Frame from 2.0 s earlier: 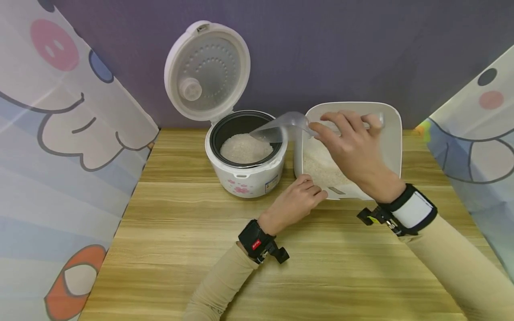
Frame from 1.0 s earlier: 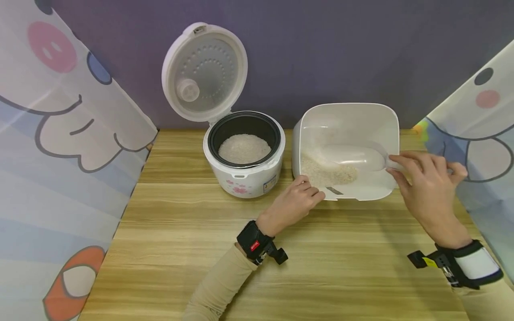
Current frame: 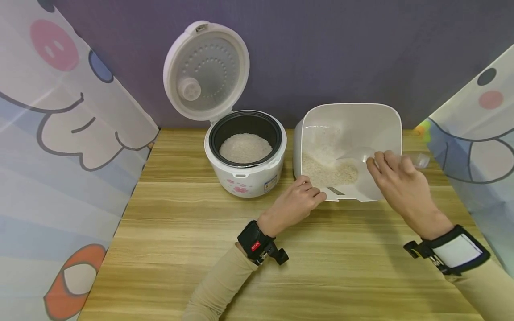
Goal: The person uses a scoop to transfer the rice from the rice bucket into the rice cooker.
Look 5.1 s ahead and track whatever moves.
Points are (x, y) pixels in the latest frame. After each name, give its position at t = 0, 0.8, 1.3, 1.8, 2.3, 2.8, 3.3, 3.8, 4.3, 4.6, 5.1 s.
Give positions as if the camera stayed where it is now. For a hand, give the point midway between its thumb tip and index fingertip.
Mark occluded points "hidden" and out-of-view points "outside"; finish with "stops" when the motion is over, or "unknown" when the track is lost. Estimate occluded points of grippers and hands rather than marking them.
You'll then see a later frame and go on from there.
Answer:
clear plastic rice scoop: (361, 160) (351, 173) (341, 172) (337, 172) (335, 171) (335, 171) (340, 167) (344, 164) (348, 163) (351, 161) (359, 158)
right hand: (389, 163) (372, 171) (359, 170) (354, 169) (351, 171) (351, 172) (358, 170) (363, 169) (365, 166) (370, 166) (380, 162)

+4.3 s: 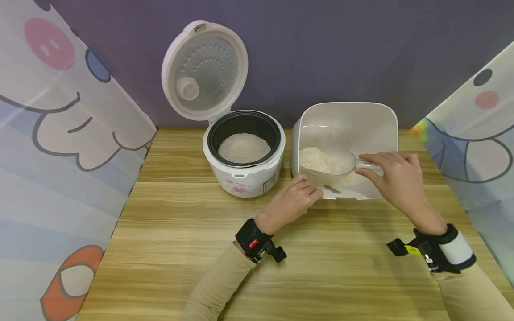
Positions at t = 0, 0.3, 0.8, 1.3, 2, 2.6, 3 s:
clear plastic rice scoop: (346, 162) (350, 161) (357, 158) (364, 153) (332, 130) (303, 115) (295, 111)
right hand: (363, 165) (369, 165) (378, 162) (385, 154) (353, 128) (323, 109) (313, 103)

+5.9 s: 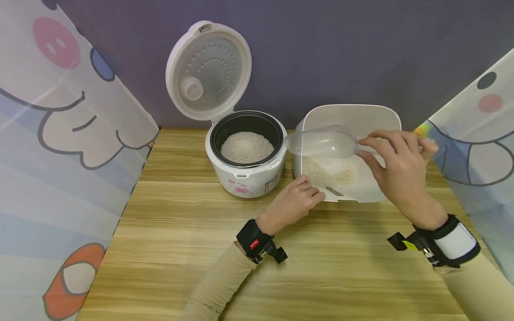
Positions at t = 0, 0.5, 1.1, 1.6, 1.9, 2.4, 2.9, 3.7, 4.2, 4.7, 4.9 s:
clear plastic rice scoop: (342, 142) (368, 162) (363, 162) (359, 163) (358, 165) (353, 173) (341, 172) (334, 172) (333, 169) (340, 167) (343, 164)
right hand: (364, 143) (391, 162) (390, 166) (384, 166) (383, 168) (372, 172) (360, 173) (349, 172) (347, 171) (355, 169) (359, 168)

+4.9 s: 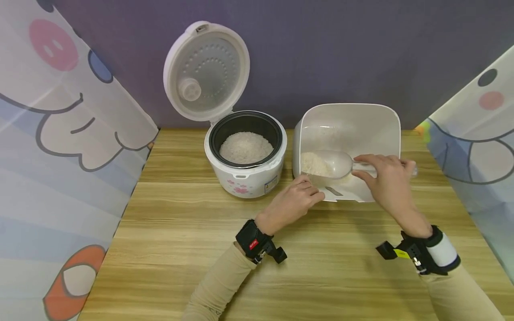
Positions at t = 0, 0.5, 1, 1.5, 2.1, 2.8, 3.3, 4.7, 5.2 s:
clear plastic rice scoop: (343, 164) (348, 163) (356, 162) (366, 156) (358, 143) (314, 120) (301, 113) (276, 120) (276, 125)
right hand: (358, 167) (364, 166) (374, 164) (389, 159) (379, 142) (331, 117) (317, 110) (291, 121) (292, 130)

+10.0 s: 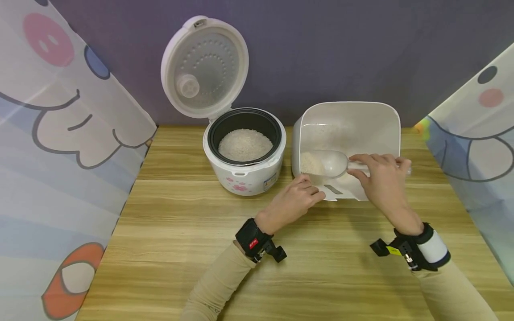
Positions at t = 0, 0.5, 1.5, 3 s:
clear plastic rice scoop: (338, 163) (345, 159) (365, 153) (300, 105)
right hand: (353, 166) (362, 162) (386, 154) (316, 100)

